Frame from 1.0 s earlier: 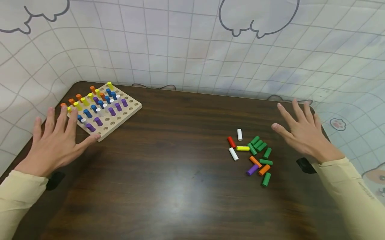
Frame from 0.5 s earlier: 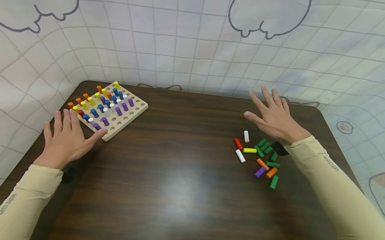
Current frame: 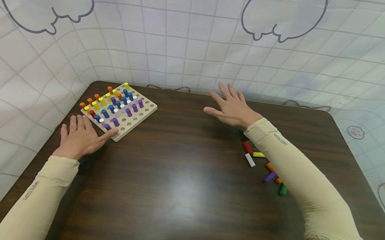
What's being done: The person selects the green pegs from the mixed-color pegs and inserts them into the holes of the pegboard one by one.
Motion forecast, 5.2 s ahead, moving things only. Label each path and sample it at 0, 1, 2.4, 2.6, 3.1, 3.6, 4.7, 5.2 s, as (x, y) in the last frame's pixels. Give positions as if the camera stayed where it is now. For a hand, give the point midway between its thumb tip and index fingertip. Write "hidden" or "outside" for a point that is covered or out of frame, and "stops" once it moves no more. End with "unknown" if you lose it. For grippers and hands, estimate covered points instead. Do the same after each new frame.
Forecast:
wooden pegboard with colored pegs: (120, 112) (120, 112) (136, 126) (140, 127) (148, 128) (158, 129) (185, 140) (192, 144)
left hand: (102, 122) (107, 123) (122, 131) (125, 131) (135, 132) (144, 133) unknown

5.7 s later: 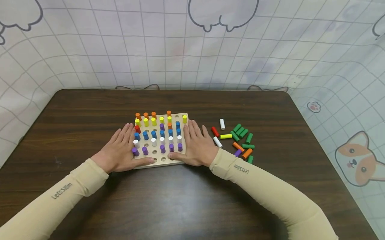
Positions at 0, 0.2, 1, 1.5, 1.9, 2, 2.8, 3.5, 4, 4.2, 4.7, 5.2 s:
wooden pegboard with colored pegs: (161, 140) (164, 140) (171, 141) stops
left hand: (146, 143) (148, 143) (154, 143) (153, 143) (149, 134) (147, 129) (144, 121) (146, 128) stops

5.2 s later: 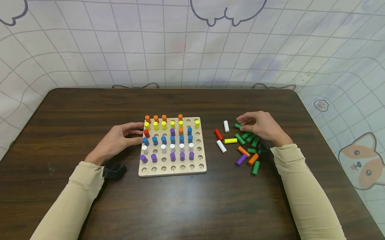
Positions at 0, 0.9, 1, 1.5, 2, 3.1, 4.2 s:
green peg: (239, 126) (239, 122) (239, 122) (234, 123) (226, 123) (182, 145) (148, 161)
right hand: (237, 125) (236, 122) (235, 122) (231, 123) (224, 124) (183, 143) (151, 160)

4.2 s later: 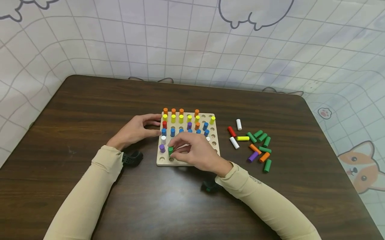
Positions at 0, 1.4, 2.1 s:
green peg: (171, 151) (162, 157) (162, 157)
right hand: (171, 151) (163, 155) (178, 153)

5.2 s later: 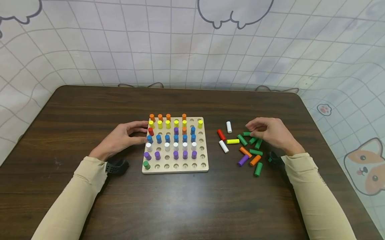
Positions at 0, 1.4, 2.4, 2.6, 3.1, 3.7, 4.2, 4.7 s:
green peg: (247, 134) (249, 130) (247, 127) (245, 125) (238, 126) (223, 133) (210, 138) (195, 143)
right hand: (246, 131) (247, 130) (244, 128) (242, 126) (236, 127) (223, 133) (210, 139) (196, 143)

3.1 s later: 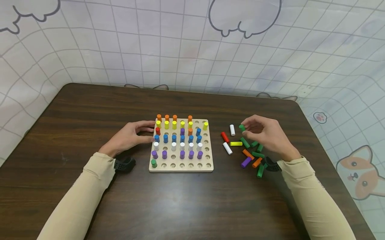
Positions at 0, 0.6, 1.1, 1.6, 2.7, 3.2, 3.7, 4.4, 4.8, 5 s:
green peg: (242, 129) (229, 135) (217, 139) (203, 143) (179, 151) (168, 160) (163, 163) stops
right hand: (240, 130) (228, 135) (215, 140) (203, 143) (179, 151) (169, 159) (164, 162) stops

